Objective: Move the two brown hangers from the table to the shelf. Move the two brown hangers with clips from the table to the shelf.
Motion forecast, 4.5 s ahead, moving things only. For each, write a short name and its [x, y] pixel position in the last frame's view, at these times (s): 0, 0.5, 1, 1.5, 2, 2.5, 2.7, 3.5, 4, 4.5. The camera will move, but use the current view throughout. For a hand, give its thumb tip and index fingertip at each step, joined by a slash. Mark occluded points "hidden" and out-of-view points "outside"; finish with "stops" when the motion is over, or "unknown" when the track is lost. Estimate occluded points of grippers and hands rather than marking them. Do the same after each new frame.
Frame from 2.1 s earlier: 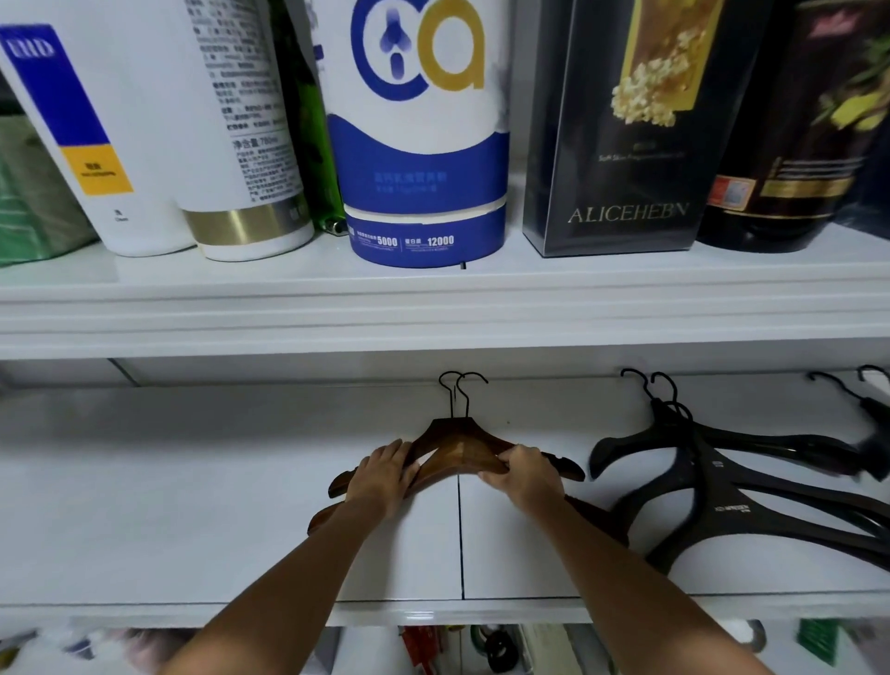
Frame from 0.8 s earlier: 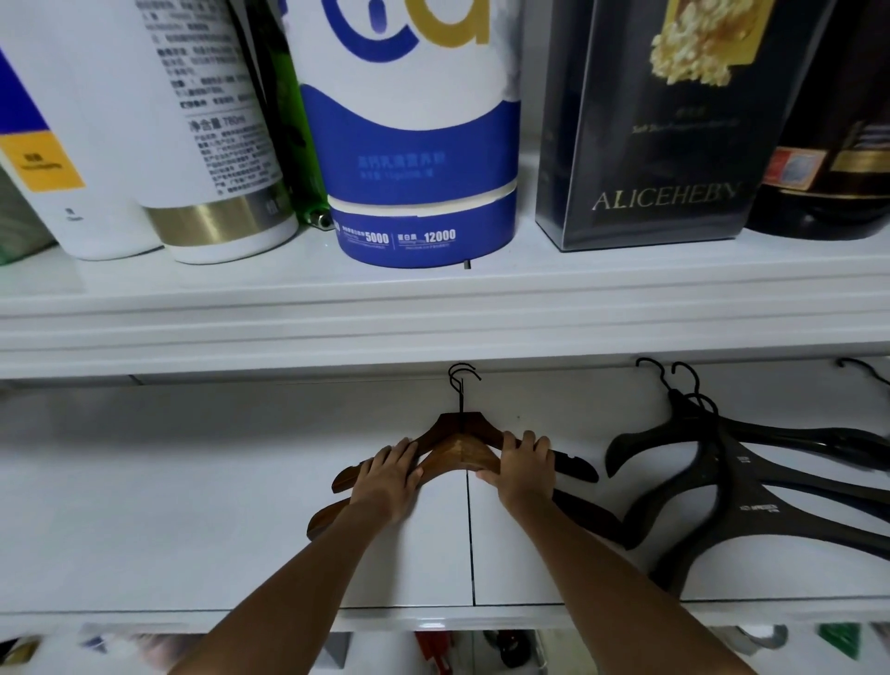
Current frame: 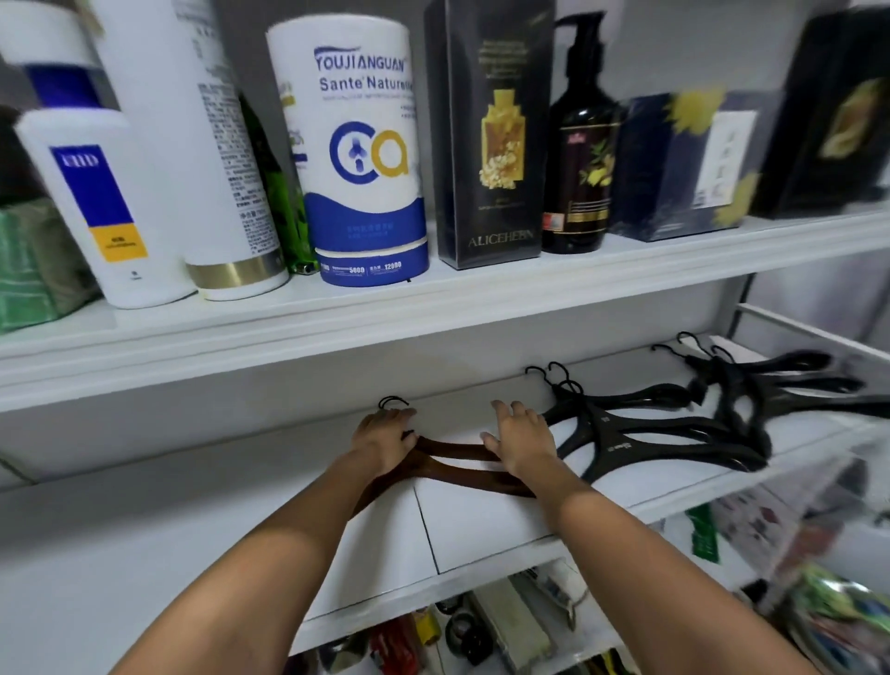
left hand: [414, 430]/[413, 405] [540, 416]/[539, 388] [760, 439]/[756, 405] outside outside unknown
right hand: [483, 429]/[497, 396] [587, 428]/[597, 391] [829, 467]/[845, 428] outside outside unknown

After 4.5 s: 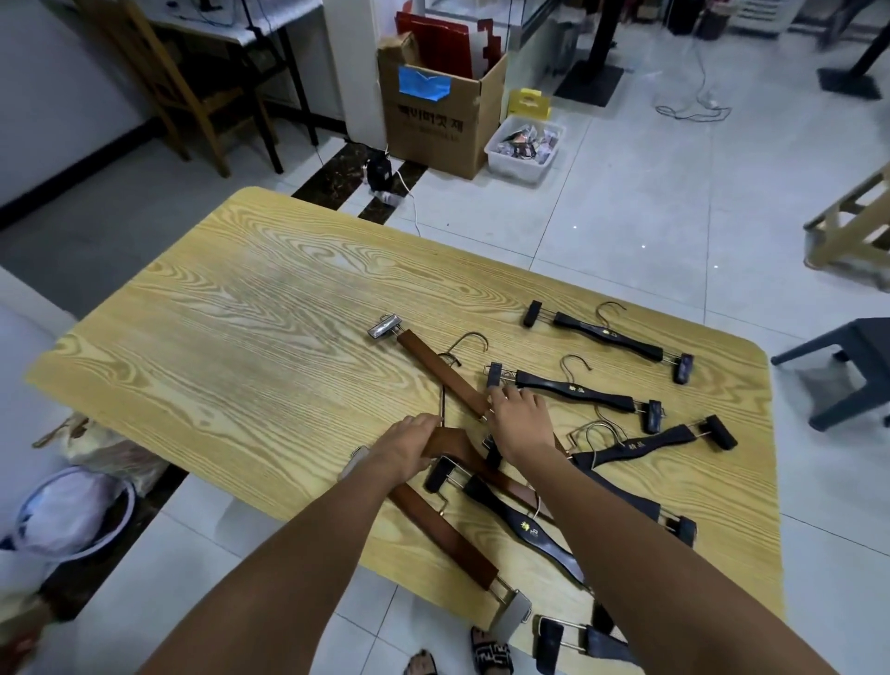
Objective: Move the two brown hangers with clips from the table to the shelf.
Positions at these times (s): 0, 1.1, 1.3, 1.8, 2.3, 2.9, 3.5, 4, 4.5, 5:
brown wooden coat hanger with notches: [445, 441] [430, 419] [412, 410] [336, 399] [179, 444] [154, 520] [224, 502] [235, 484] [238, 486] [273, 505]
brown wooden hanger with metal clips: [442, 533] [442, 533] [442, 533] [442, 533] [442, 533] [427, 533] [426, 521] [431, 467] [432, 461] [415, 497]
brown wooden hanger with metal clips: [444, 373] [468, 373] [463, 372] [460, 382] [445, 384] [456, 379] stops
black hanger with clips: [524, 526] [524, 526] [524, 526] [524, 526] [524, 526] [524, 526] [524, 526] [495, 485] [500, 456] [495, 483]
left hand: [430, 455]/[439, 412] [413, 430]/[424, 396] [398, 417]/[409, 382] [341, 391]/[347, 346] [220, 404]/[238, 358] [196, 484]/[212, 434] [244, 474]/[259, 430] [250, 459]/[265, 416] [252, 457]/[268, 416] [280, 483]/[293, 442]
right hand: [494, 414]/[493, 386] [516, 415]/[508, 388] [505, 410]/[502, 385] [448, 359]/[444, 344] [397, 376]/[398, 357] [402, 497]/[417, 479] [430, 515]/[433, 487] [438, 450]/[441, 435] [439, 437]/[450, 416] [430, 473]/[435, 445]

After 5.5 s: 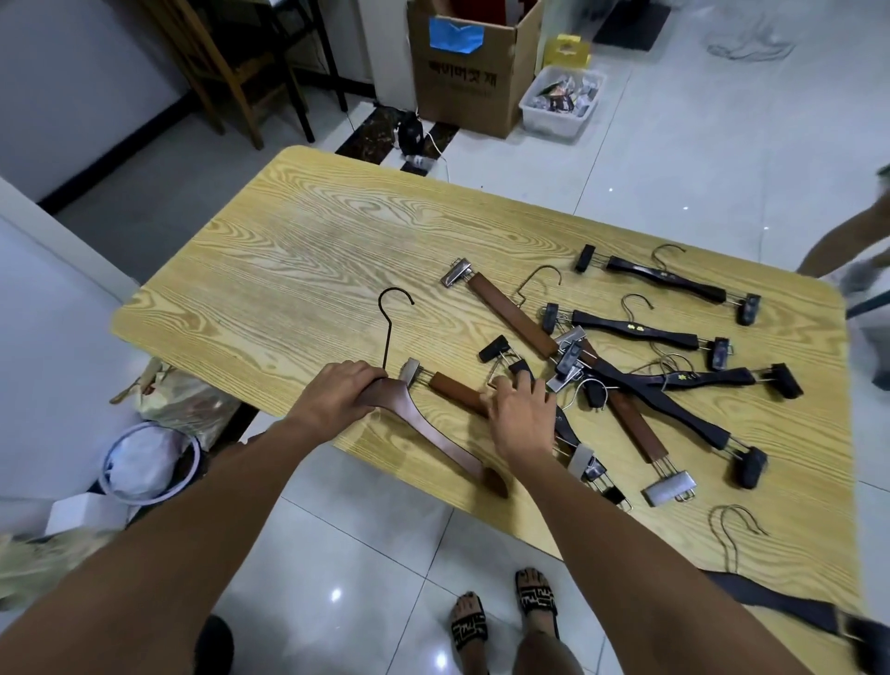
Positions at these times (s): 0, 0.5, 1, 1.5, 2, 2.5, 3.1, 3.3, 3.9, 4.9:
brown wooden coat hanger with notches: [385, 392] [395, 384] [407, 384] [416, 378] [385, 360] [265, 347] [56, 608] outside hidden hidden
brown wooden hanger with metal clips: [491, 408] [519, 411] [519, 411] [546, 408] [537, 357] [443, 233] [126, 408] outside hidden hidden
black hanger with clips: [556, 418] [563, 390] [598, 393] [602, 401] hidden hidden hidden hidden hidden hidden
left hand: [379, 402]/[386, 368] [386, 394]/[396, 361] [396, 392]/[407, 359] [405, 384]/[417, 351] [368, 374]/[381, 335] [256, 370]/[249, 317] [63, 666]/outside outside unknown
right hand: [490, 394]/[504, 383] [565, 397]/[565, 375] [585, 391]/[590, 361] [553, 417]/[544, 397] [508, 354]/[532, 339] [417, 244]/[436, 214] [140, 396]/[161, 332] outside unknown

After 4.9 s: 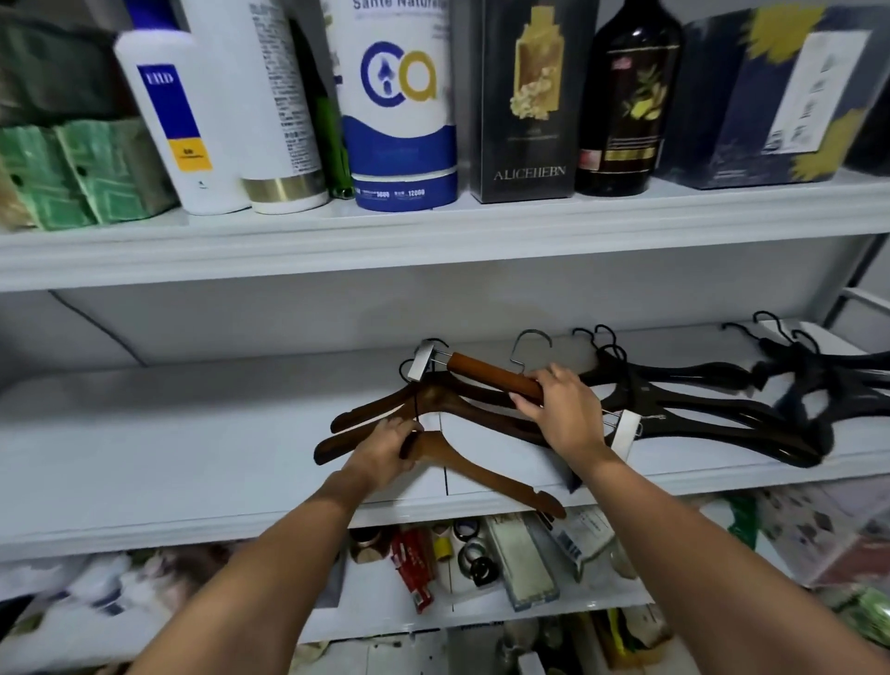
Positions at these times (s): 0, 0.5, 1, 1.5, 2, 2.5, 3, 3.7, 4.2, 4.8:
brown wooden coat hanger with notches: [426, 445] [440, 431] [441, 426] [441, 430] [441, 430] [441, 430] [441, 430] [441, 430] [441, 430] hidden
brown wooden hanger with metal clips: [517, 385] [498, 378] [482, 381] [424, 377] [337, 396] [275, 405] [228, 405] [226, 413] [226, 413] hidden
left hand: [414, 461]/[421, 426] [439, 437]/[437, 410] [440, 432]/[435, 405] [354, 436]/[353, 413] [223, 463]/[217, 428] [184, 435]/[179, 402] [173, 407]/[178, 381] [207, 398]/[219, 372] [487, 400]/[504, 368] outside
right hand: [514, 390]/[529, 375] [499, 386]/[514, 375] [485, 391]/[502, 383] [426, 384]/[440, 372] [332, 401]/[349, 385] [276, 413]/[291, 398] [241, 411]/[258, 401] [277, 403]/[284, 381] [540, 432]/[562, 410] outside

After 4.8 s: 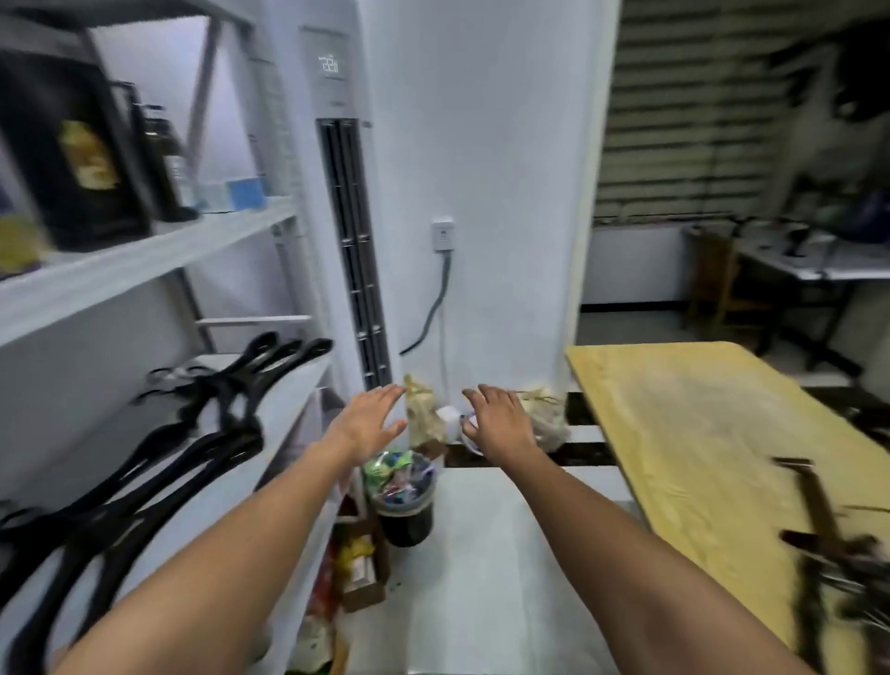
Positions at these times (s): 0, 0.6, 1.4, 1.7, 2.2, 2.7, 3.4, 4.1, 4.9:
brown wooden hanger with metal clips: [820, 515] [820, 515] [820, 515] [820, 515] [815, 513] [809, 475] [853, 493] [866, 498] [878, 494]
left hand: [406, 415]/[401, 381] [623, 416]/[622, 389] [822, 491]/[857, 481] [805, 509]/[852, 512] [809, 525]/[840, 531] [814, 485]/[841, 488] [854, 503]/[885, 507] [865, 507]/outside [867, 499]/outside
right hand: [463, 418]/[465, 390] [675, 441]/[685, 419] outside outside outside outside outside outside outside

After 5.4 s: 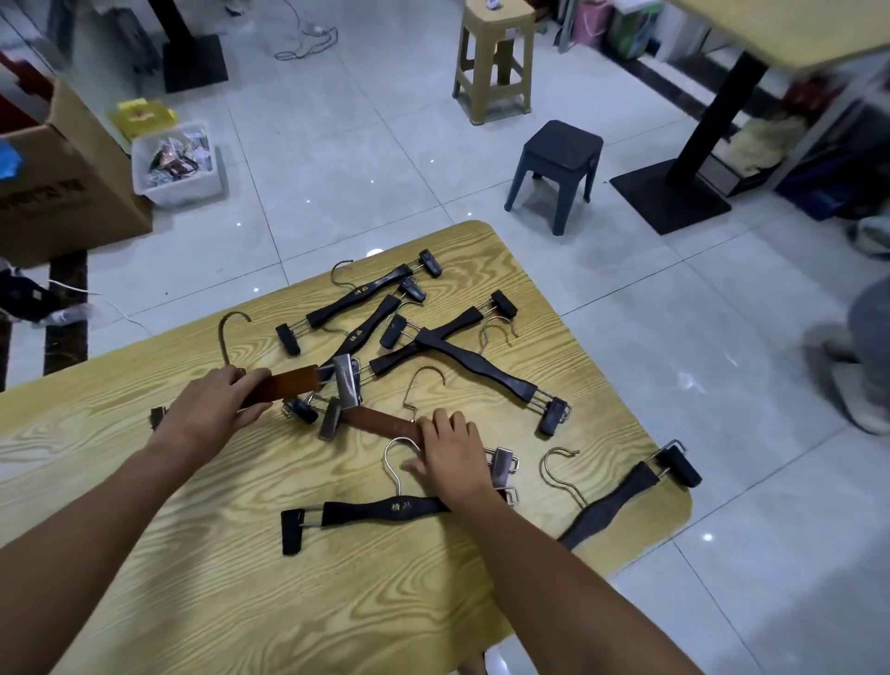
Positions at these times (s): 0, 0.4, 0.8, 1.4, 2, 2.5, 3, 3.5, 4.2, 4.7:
brown wooden hanger with metal clips: [253, 390] [257, 381] [264, 378] [293, 344] [305, 303] [309, 317] outside hidden hidden hidden
brown wooden hanger with metal clips: [406, 430] [424, 456] [438, 462] [511, 389] [539, 335] [571, 283] [364, 449] hidden hidden hidden
left hand: [262, 407]/[262, 375] [270, 393]/[270, 362] [281, 390]/[279, 355] [314, 354]/[314, 316] [328, 317]/[324, 272] [343, 325]/[318, 289] outside unknown
right hand: [405, 455]/[427, 419] [455, 452]/[443, 433] [477, 453]/[443, 427] [482, 386]/[491, 358] [507, 331]/[503, 299] [520, 293]/[507, 266] [319, 449]/[291, 408] unknown

